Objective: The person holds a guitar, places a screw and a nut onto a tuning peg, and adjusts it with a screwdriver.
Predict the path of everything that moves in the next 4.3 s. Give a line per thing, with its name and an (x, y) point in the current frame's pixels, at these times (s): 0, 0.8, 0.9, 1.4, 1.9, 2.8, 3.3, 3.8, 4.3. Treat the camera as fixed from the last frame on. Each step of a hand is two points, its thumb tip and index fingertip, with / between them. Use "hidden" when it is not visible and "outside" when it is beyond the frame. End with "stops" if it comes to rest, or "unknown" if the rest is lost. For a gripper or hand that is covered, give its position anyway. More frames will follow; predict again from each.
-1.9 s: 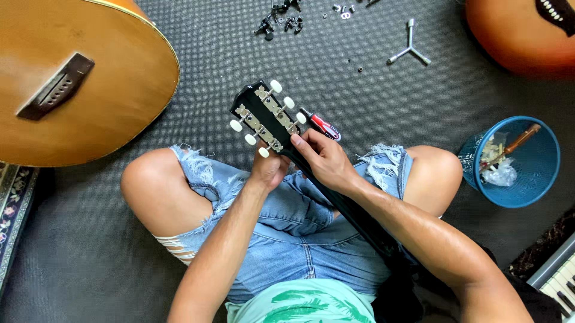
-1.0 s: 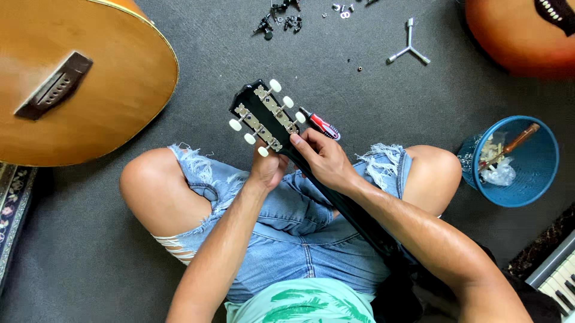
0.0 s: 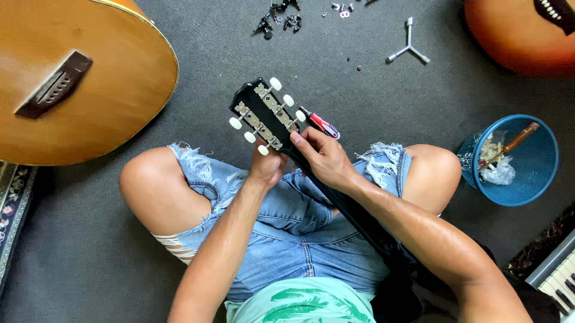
black acoustic guitar: (351, 213) (354, 210) (355, 210) (356, 209) (355, 208) (353, 205) (352, 199) (354, 200) (355, 203)
small round metal nut: (359, 68) (359, 68) (359, 68) (359, 68) (359, 68) (359, 68) (363, 63) (379, 63) (386, 52)
left hand: (291, 137)/(285, 118) (284, 132)/(290, 119) (281, 137)/(288, 121) (258, 122)/(288, 112) (273, 120)/(281, 148) (279, 122)/(284, 146) (288, 105)/(286, 124) (286, 112)/(283, 124) (285, 114)/(283, 124)
right hand: (294, 137)/(295, 150) (299, 132)/(300, 145) (301, 130)/(300, 143) (303, 128)/(303, 141) (301, 129)/(303, 141) (360, 76)/(365, 71) (353, 74)/(362, 71) (357, 72)/(362, 71) (365, 54)/(366, 50)

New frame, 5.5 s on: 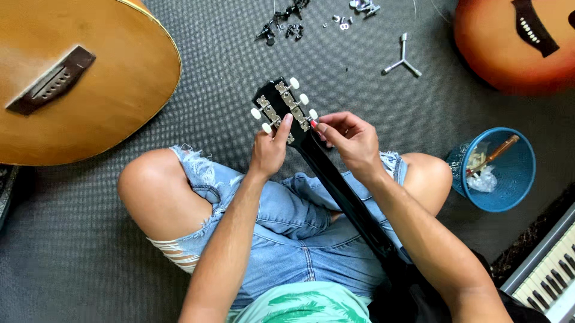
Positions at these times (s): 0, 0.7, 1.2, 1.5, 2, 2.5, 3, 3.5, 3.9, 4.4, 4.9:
left hand: (289, 121)/(286, 153) (290, 120)/(285, 152) (289, 108)/(282, 144) (284, 108)/(289, 139) (280, 105)/(286, 135) (281, 112)/(286, 141) stops
right hand: (320, 126)/(322, 118) (310, 130)/(315, 120) (307, 130)/(311, 120) (307, 126)/(311, 117) (302, 119)/(305, 111) (301, 120)/(305, 113) (298, 119)/(301, 116) (302, 122)/(303, 120) (301, 123)/(303, 121) (299, 121)/(302, 119) (298, 119)/(302, 116)

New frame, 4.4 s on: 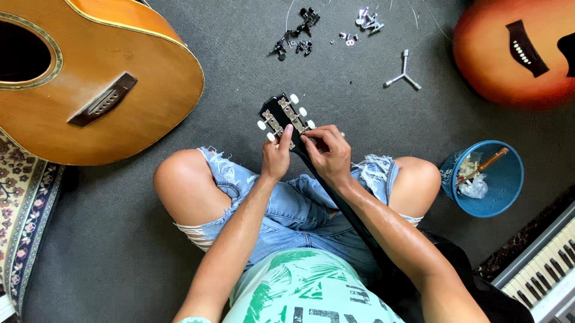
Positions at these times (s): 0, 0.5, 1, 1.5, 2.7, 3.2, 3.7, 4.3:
black acoustic guitar: (344, 209) (345, 207) (343, 206) (344, 206) (344, 205) (349, 200) stops
left hand: (289, 129)/(293, 152) (290, 127)/(292, 152) (289, 129)/(291, 155) (291, 129)/(293, 153) (311, 123)/(301, 138) (310, 126)/(300, 139) (310, 130)/(295, 143) (312, 125)/(302, 133)
right hand: (303, 137)/(306, 135) (303, 135)/(306, 132) (302, 136)/(306, 135) (303, 135)/(305, 133) (313, 138)/(308, 134) (362, 92)/(361, 82) (350, 85)/(354, 83) (347, 91)/(347, 85)

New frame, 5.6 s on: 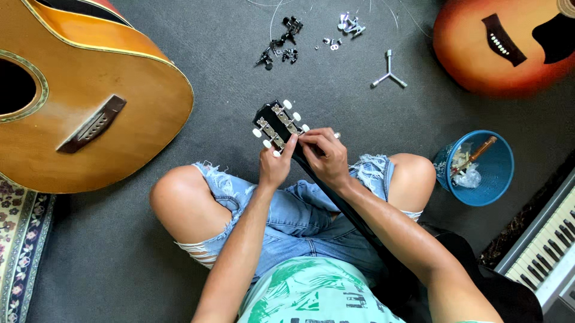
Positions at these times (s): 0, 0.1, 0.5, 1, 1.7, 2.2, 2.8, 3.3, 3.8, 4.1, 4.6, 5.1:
black acoustic guitar: (346, 209) (346, 209) (346, 209) (346, 209) (347, 209) (347, 210) (347, 207) (341, 200) (341, 201) (349, 200) (343, 185) (342, 186)
red-handled screwdriver: (321, 143) (321, 143) (321, 143) (321, 143) (321, 143) (321, 143) (321, 143) (317, 143) (355, 121) (378, 115) (343, 115) (335, 113)
left hand: (298, 132)/(296, 148) (299, 132)/(296, 147) (300, 135)/(294, 150) (298, 131)/(295, 152) (298, 132)/(296, 147) (301, 132)/(295, 150) (301, 130)/(295, 151) (294, 136)/(286, 155) (299, 124)/(290, 145) (306, 118)/(292, 138) (302, 101)/(288, 123) (309, 110)/(290, 128)
right hand: (302, 142)/(299, 139) (301, 143)/(300, 139) (302, 143)/(300, 140) (305, 143)/(302, 140) (306, 139)/(304, 138) (305, 139)/(305, 137) (335, 125)/(332, 118) (318, 158)/(327, 139) (350, 134)/(359, 119) (381, 125)/(391, 103) (346, 124)/(357, 102) (337, 118)/(347, 102)

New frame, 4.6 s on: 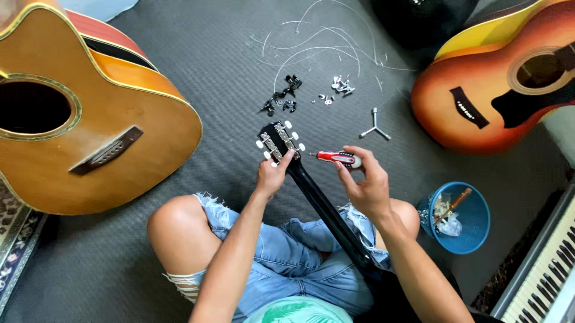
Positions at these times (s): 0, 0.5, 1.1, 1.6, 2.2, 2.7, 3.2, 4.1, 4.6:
red-handled screwdriver: (336, 157) (330, 155) (324, 158) (322, 158) (323, 162) (324, 164) (323, 162) (319, 167) (320, 162)
left hand: (301, 144)/(286, 162) (306, 151)/(288, 166) (299, 157)/(283, 173) (302, 154)/(287, 169) (299, 159)/(294, 154) stops
right hand: (338, 165)/(348, 148) (331, 160)/(339, 147) (324, 163)/(332, 150) (322, 162)/(328, 149) (325, 174)/(326, 156) (320, 171)/(326, 154) (324, 166)/(329, 152) (315, 175)/(321, 156) (317, 174)/(323, 153)

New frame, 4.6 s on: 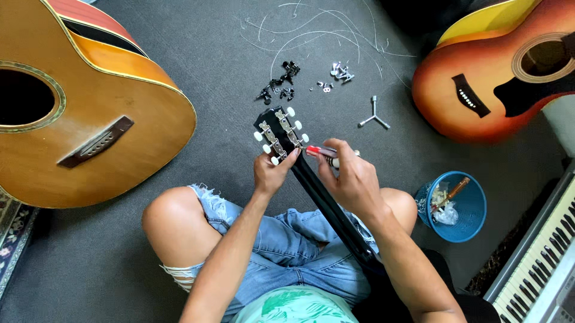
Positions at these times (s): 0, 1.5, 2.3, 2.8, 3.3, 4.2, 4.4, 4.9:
right hand: (317, 165)/(324, 143) (316, 153)/(322, 140) (318, 156)/(325, 149) (315, 160)/(320, 143) (318, 156)/(325, 147) (318, 153)/(324, 149) (317, 160)/(324, 147) (317, 159)/(329, 145)

